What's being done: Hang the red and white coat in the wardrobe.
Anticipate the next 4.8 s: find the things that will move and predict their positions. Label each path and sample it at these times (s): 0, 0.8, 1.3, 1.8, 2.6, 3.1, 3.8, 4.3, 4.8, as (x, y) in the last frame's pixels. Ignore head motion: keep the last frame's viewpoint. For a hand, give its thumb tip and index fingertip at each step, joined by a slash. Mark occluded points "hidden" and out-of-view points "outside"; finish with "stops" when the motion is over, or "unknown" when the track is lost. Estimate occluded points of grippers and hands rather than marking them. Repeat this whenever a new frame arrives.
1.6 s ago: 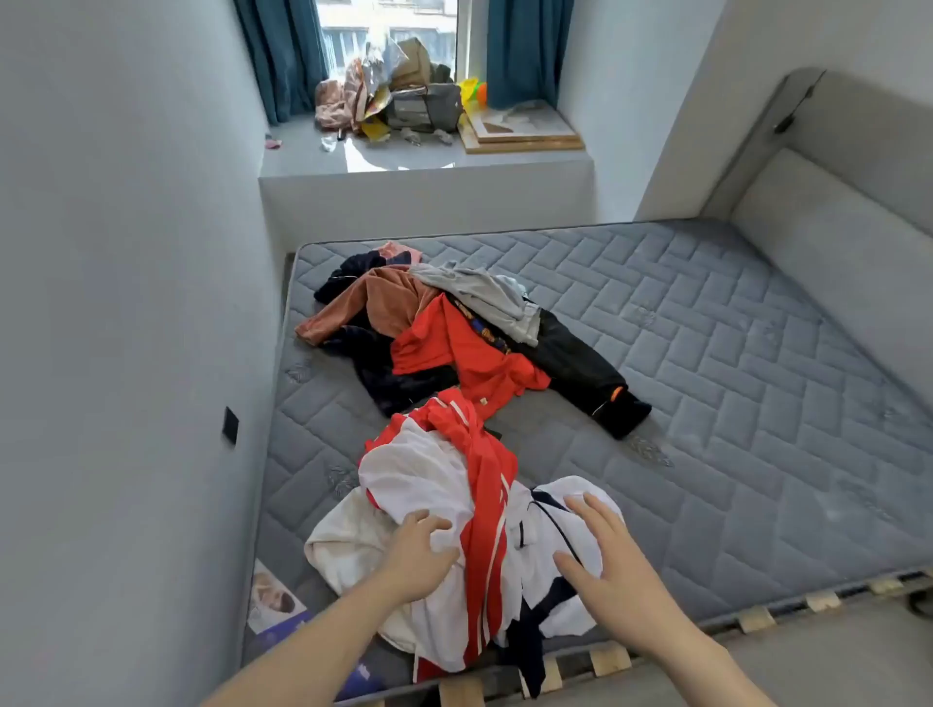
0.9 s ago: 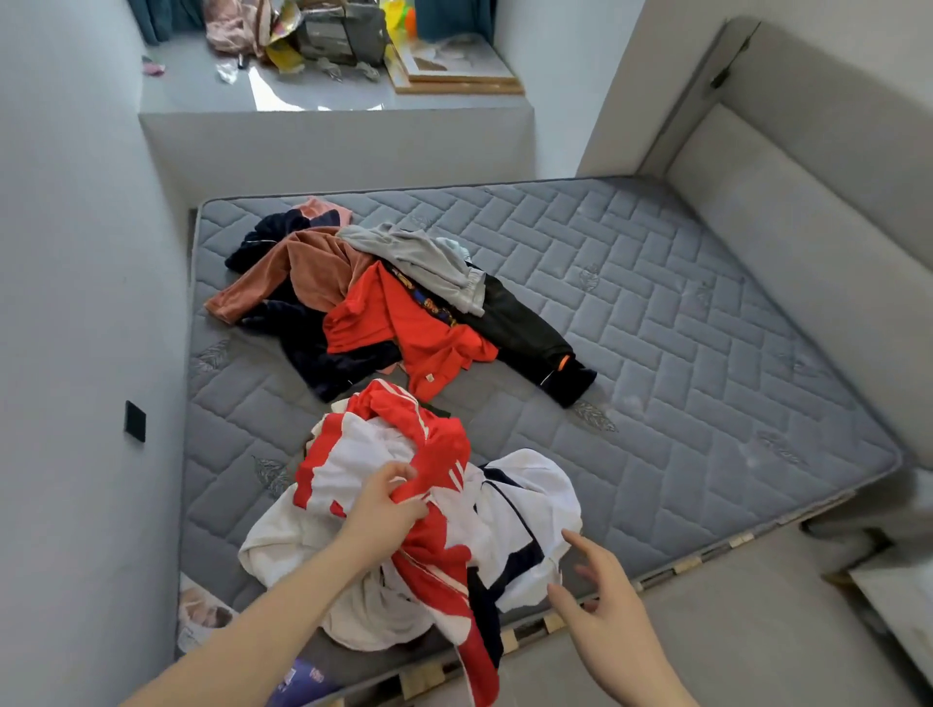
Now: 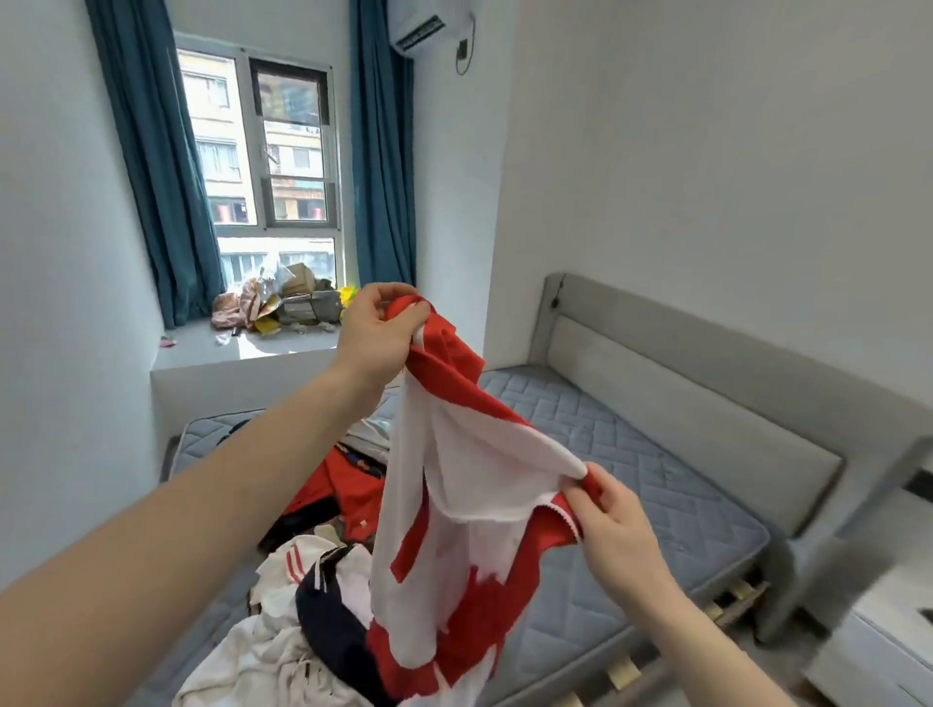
red and white coat: (455, 510) (819, 675) (849, 690) outside outside outside outside outside outside
left hand: (425, 304)/(416, 292) (804, 697)/(752, 610) (824, 556)/(810, 578) outside outside outside outside outside outside
right hand: (563, 486)/(548, 493) (874, 452)/(845, 450) outside outside unknown

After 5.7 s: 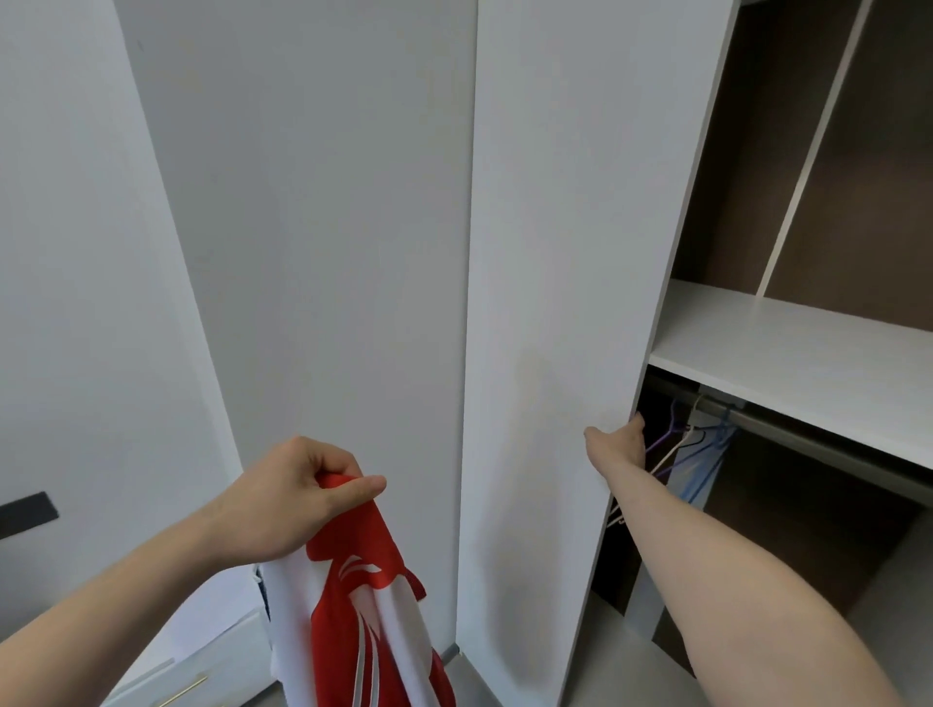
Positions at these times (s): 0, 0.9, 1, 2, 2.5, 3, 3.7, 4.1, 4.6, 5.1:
red and white coat: (354, 605) (236, 633) (216, 637) outside (391, 668) (427, 599) (423, 487) (403, 527) (303, 665) outside
plain white wardrobe door: (561, 335) (357, 370) (359, 373) (133, 435) stops
blue hanger: (707, 459) (707, 459) (707, 459) (707, 459) (707, 459) (707, 459) (710, 470) (717, 506) (520, 630) (341, 604)
left hand: (385, 476)/(358, 508) (306, 496)/(276, 521) (291, 499)/(256, 524) (302, 631)/(302, 640) (391, 607)/(423, 547) (447, 522)/(419, 512) (434, 456)/(436, 452) (404, 451)/(410, 451) (329, 525)/(345, 520) (251, 559)/(267, 554)
right hand: (593, 434)/(631, 419) (393, 455)/(413, 454) (375, 450)/(391, 453) (372, 547)/(361, 555) (412, 513)/(387, 525) (584, 541)/(570, 547) (690, 482)/(692, 493) (689, 513)/(683, 527) (460, 683)/outside (278, 672)/(315, 644)

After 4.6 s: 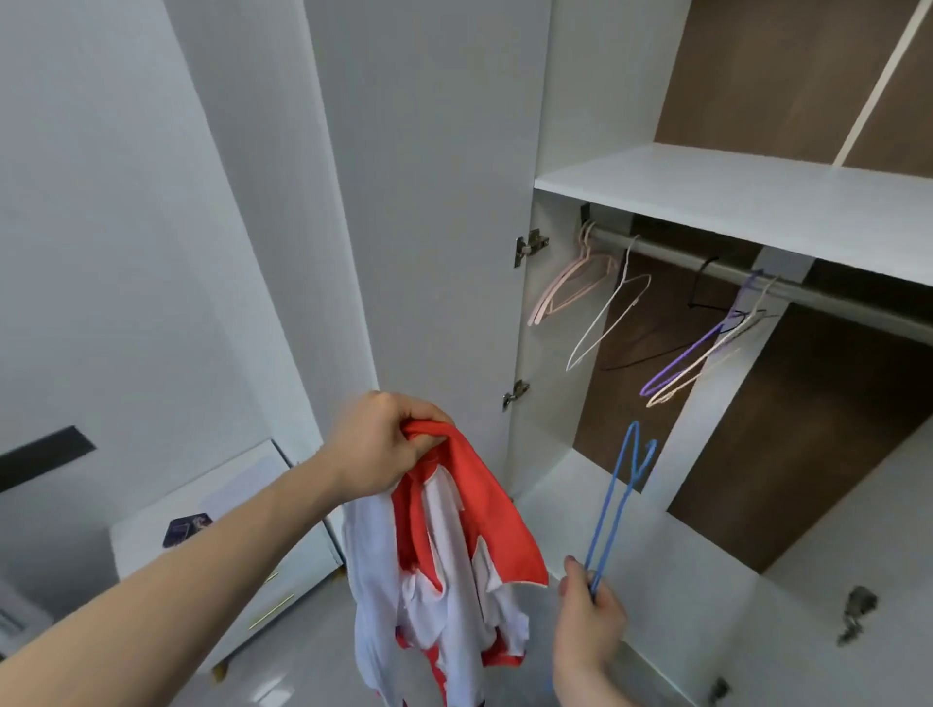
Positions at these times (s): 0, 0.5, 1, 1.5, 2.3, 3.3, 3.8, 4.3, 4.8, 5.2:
red and white coat: (442, 568) (319, 687) (363, 673) (299, 652) (171, 655) (310, 603) (338, 546) (365, 573) (504, 520) (576, 550)
blue hanger: (615, 518) (448, 517) (470, 456) (451, 502) (351, 531) (444, 427) (431, 406) (389, 376) (529, 364) (597, 389)
left hand: (436, 436)/(453, 429) (374, 475)/(392, 469) (330, 490)/(266, 508) (275, 461)/(266, 484) (237, 416)/(255, 433) (310, 384)/(268, 395) (301, 352)/(266, 373) (307, 361)/(290, 392) (419, 339)/(420, 352) (575, 373)/(535, 388)
right hand: (565, 567)/(557, 593) (413, 576)/(437, 547) (478, 534)/(473, 527) (538, 480)/(510, 487) (429, 506)/(422, 541) (575, 486)/(552, 483) (521, 471)/(521, 486) (438, 518)/(439, 524) (644, 405)/(631, 404) (677, 440)/(700, 486)

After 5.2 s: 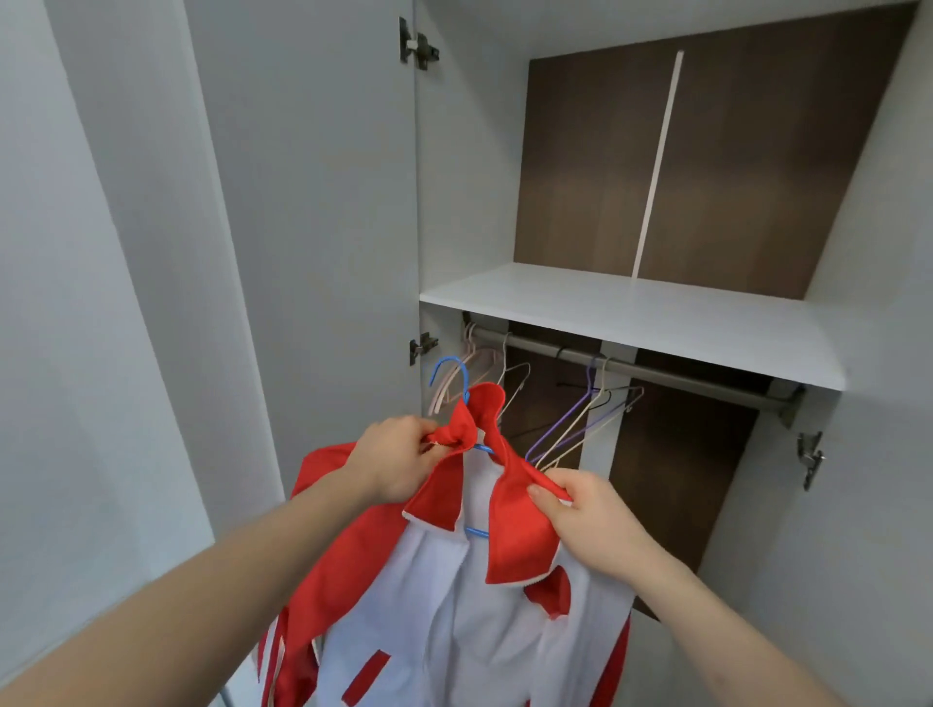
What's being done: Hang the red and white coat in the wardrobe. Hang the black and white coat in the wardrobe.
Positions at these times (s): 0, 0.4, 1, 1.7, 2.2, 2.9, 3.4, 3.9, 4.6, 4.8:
red and white coat: (452, 576) (548, 622) (652, 594) (639, 581) (649, 551) (663, 518) stops
blue hanger: (469, 452) (580, 502) (657, 470) (695, 409) (693, 385) (669, 410) (669, 410) (669, 410) (669, 410) hidden
beige hanger: (586, 423) (586, 423) (586, 423) (586, 423) (586, 423) (586, 423) (579, 417) (592, 419) (491, 599) outside
left hand: (453, 442)/(422, 459) (519, 498)/(522, 466) (617, 498)/(594, 476) (620, 429)/(630, 438) (537, 350)/(555, 314) (528, 341)/(554, 306) (525, 339)/(551, 307) (527, 351)/(551, 308) (350, 689)/(371, 644) outside
right hand: (530, 483)/(551, 517) (643, 560)/(657, 602) (696, 537)/(680, 565) (689, 470)/(677, 478) (684, 426)/(685, 436) (610, 430)/(619, 427) (559, 430)/(560, 439) (574, 439)/(569, 439) (482, 634)/(475, 642) outside

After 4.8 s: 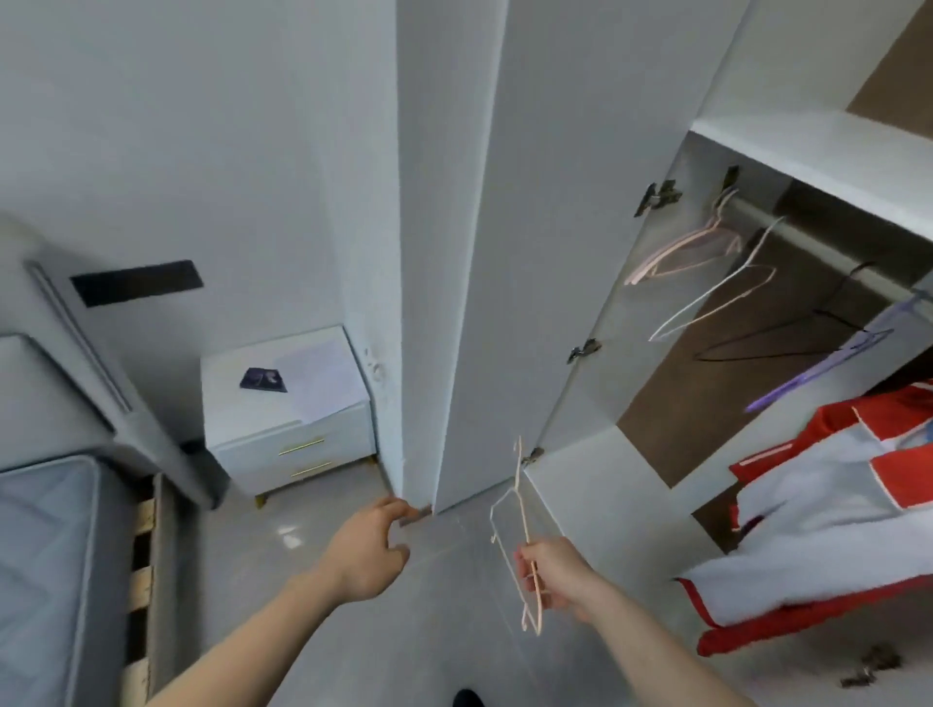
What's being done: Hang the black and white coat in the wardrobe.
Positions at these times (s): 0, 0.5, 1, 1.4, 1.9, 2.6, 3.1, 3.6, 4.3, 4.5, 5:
beige hanger: (520, 547) outside hidden hidden hidden hidden hidden hidden hidden hidden hidden
left hand: (400, 548)/(419, 517) outside unknown
right hand: (523, 557)/(514, 562) (330, 678)/outside unknown

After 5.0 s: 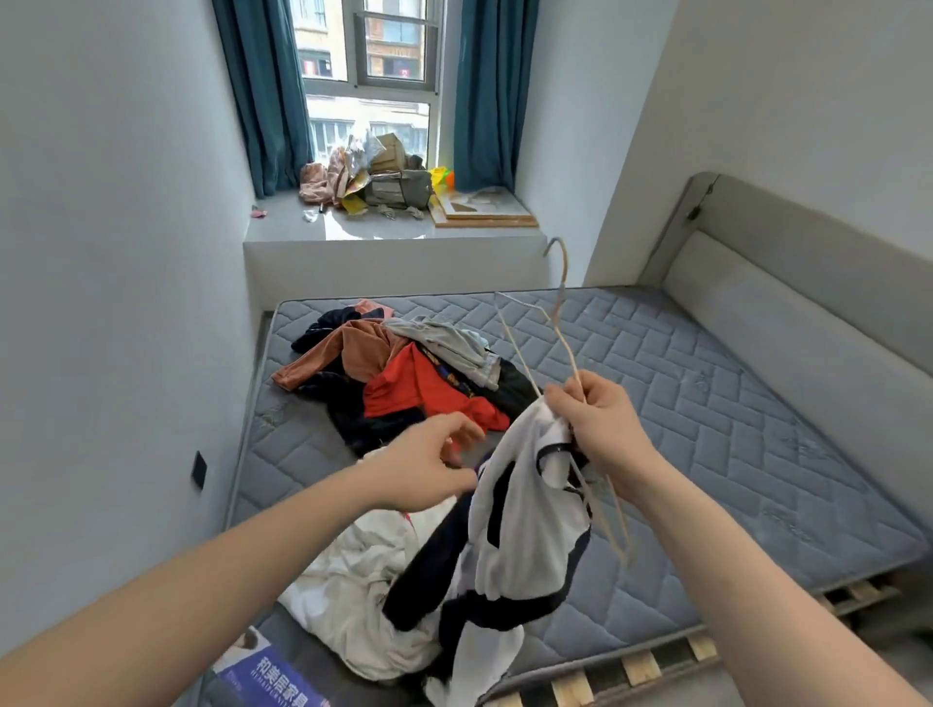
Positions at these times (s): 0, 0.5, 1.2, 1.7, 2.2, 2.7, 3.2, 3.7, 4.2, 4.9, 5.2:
black and white coat: (503, 554) (462, 526) (425, 468) (398, 454) (464, 500) (503, 513) (485, 546) (570, 491) (446, 467) (404, 494) (445, 504)
beige hanger: (561, 386) (575, 491) (509, 466) (502, 453) (540, 357) (557, 407) (607, 466) (783, 240) (657, 357) (567, 406) (549, 405)
left hand: (476, 486)/(481, 442) (465, 398)/(459, 426) (408, 328)/(432, 334) (360, 287)/(379, 307) (404, 442)/(401, 409) (439, 417)/(444, 416) (571, 346)/(588, 356) (458, 334)/(476, 336) (430, 255)/(437, 270) (397, 274)/(402, 291) (491, 263)/(509, 285)
right hand: (545, 387)/(580, 406) (541, 481)/(562, 490) (473, 505)/(494, 501) (477, 454)/(488, 457) (507, 382)/(538, 398) (542, 439)/(587, 444) (571, 516)/(616, 513) (690, 318)/(738, 334) (677, 358)/(680, 380) (630, 400)/(609, 417) (586, 406)/(575, 433)

